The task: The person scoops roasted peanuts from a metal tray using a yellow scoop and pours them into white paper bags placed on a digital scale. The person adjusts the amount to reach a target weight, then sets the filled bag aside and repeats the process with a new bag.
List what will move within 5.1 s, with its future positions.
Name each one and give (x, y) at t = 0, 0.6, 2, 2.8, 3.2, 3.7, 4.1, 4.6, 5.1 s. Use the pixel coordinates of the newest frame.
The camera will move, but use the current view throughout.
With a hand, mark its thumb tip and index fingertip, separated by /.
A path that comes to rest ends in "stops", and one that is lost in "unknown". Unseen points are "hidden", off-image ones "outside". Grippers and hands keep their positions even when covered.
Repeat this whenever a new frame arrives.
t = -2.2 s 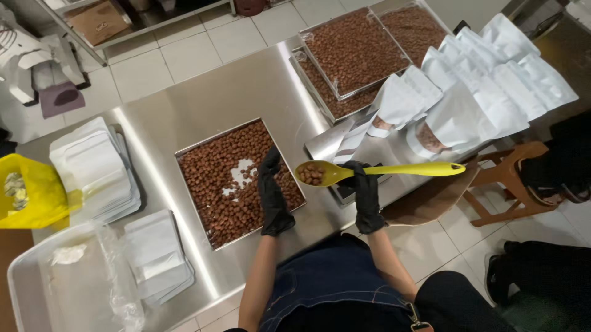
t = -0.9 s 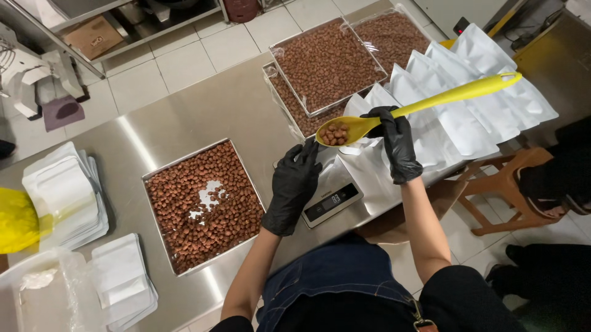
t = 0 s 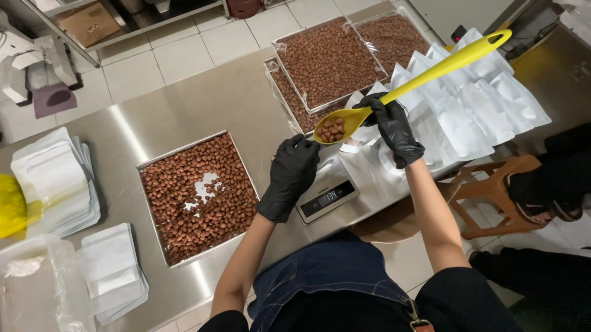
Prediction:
yellow long-handled scoop: (410, 87) (410, 75) (367, 67) (358, 65) (354, 70) (392, 116) (431, 107) (403, 136) (378, 134)
left hand: (316, 153)/(319, 142) (320, 167)/(327, 151) (324, 155)/(323, 147) (324, 154)/(322, 145) (321, 149)/(321, 145) (317, 148)/(319, 137) (318, 151)/(320, 133) (303, 142)/(298, 124) (302, 155)/(299, 148)
right hand: (362, 97)/(361, 99) (354, 98)/(355, 103) (338, 101)/(334, 102) (327, 107)/(323, 103) (319, 116)/(320, 112) (331, 139)/(327, 129) (375, 110)/(373, 98) (377, 120)/(374, 116) (355, 119)/(354, 114)

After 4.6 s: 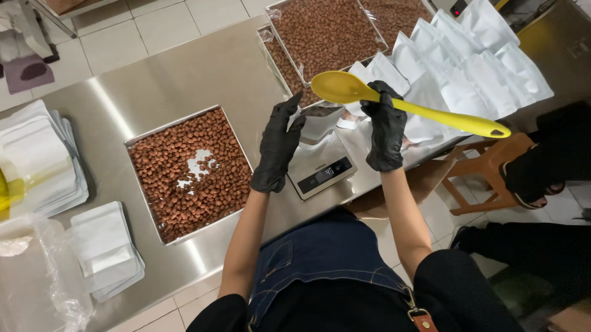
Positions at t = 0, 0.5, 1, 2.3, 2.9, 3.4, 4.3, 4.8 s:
yellow long-handled scoop: (409, 108) (381, 106) (330, 165) (231, 157) (235, 185) (234, 185) (242, 181) (271, 174)
left hand: (304, 115)/(299, 95) (301, 130)/(298, 122) (229, 154)/(230, 144) (160, 201)/(140, 189) (145, 203)/(137, 185) (137, 197)/(140, 179) (123, 187)/(151, 164) (117, 214)/(137, 179)
right hand: (383, 90)/(379, 86) (358, 91)/(357, 86) (286, 154)/(289, 142) (194, 163)/(195, 152) (203, 191)/(204, 179) (196, 192)/(198, 183) (208, 184)/(214, 173) (232, 183)/(237, 167)

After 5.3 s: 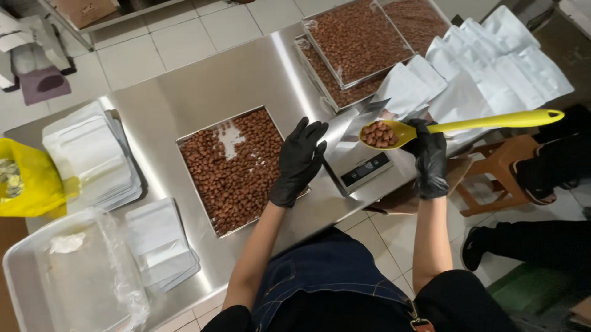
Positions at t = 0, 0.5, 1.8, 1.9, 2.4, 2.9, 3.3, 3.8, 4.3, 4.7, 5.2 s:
yellow long-handled scoop: (457, 125) (492, 62) (486, 22) (484, 22) (463, 26) (452, 77) (502, 76) (505, 93) (494, 100) (414, 173) (323, 189)
left hand: (324, 144)/(328, 126) (378, 120)/(387, 98) (394, 116)/(398, 103) (394, 116)/(398, 105) (394, 114)/(393, 104) (389, 113)/(392, 99) (390, 110)/(390, 99) (386, 109)/(390, 94) (379, 105)/(367, 86) (332, 138)/(332, 122) (216, 206)/(214, 197)
right hand: (415, 123)/(413, 121) (447, 70)/(442, 70) (424, 58)/(421, 58) (425, 59)/(421, 58) (408, 71)/(406, 68) (399, 94)/(396, 83) (441, 72)/(439, 61) (447, 70)/(436, 67) (444, 88)/(451, 80) (372, 166)/(375, 157) (293, 176)/(290, 168)

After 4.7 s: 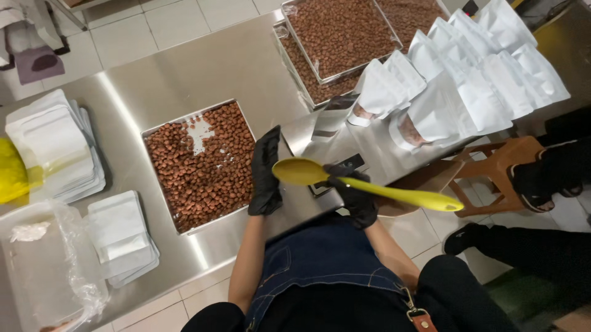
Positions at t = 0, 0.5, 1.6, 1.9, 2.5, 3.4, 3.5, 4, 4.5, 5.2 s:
yellow long-handled scoop: (366, 186) (271, 198) (240, 172) (234, 180) (235, 183) (234, 181) (240, 179) (261, 168) (264, 161) (250, 166)
left hand: (280, 145)/(280, 128) (161, 210)/(159, 201) (183, 194)/(157, 180) (182, 193)/(155, 176) (184, 196)/(152, 176) (185, 196)/(158, 176) (182, 195)/(156, 176) (160, 191)/(151, 183) (172, 194)/(159, 182) (186, 194)/(165, 176)
right hand: (323, 177)/(327, 166) (241, 183)/(238, 174) (207, 169)/(208, 157) (211, 177)/(207, 171) (204, 185)/(202, 179) (192, 187)/(199, 172) (200, 181)/(205, 169) (220, 168)/(220, 161) (225, 161)/(225, 156) (213, 175)/(217, 166)

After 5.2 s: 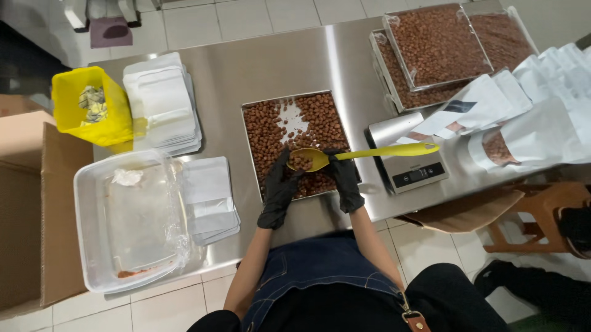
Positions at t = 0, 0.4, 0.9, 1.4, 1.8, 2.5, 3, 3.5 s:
yellow long-handled scoop: (362, 154) (401, 165) (576, 148) outside outside outside (567, 36) outside
left hand: (303, 167)/(289, 147) (304, 158)/(310, 141) (420, 133)/(434, 116) (458, 120)/(479, 103) (473, 120)/(489, 103) (487, 119)/(491, 106) (484, 119)/(485, 109) (489, 114)/(497, 99)
right hand: (325, 155)/(326, 148) (369, 159)/(367, 154) (524, 138)/(518, 131) (552, 88)/(544, 84) (541, 71)/(536, 65) (528, 69)/(520, 66) (505, 74)/(510, 77) (533, 75)/(535, 68)

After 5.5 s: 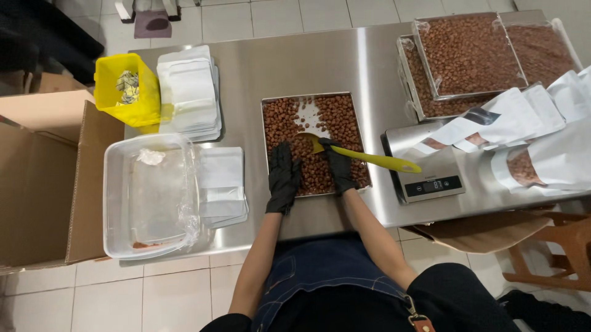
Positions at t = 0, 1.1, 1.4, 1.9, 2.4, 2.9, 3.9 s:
yellow long-handled scoop: (356, 155) (365, 170) (369, 171) (383, 162) (393, 162) (541, 137) outside
left hand: (299, 161)/(286, 143) (303, 160)/(293, 142) (308, 163)/(298, 143) (314, 157)/(301, 137) (313, 152)/(327, 143) (422, 134)/(434, 118) (510, 128)/(522, 113)
right hand: (317, 144)/(320, 141) (337, 153)/(341, 149) (327, 164)/(336, 150) (345, 147)/(350, 142) (359, 154)/(355, 146) (483, 132)/(478, 130) (567, 74)/(553, 80)

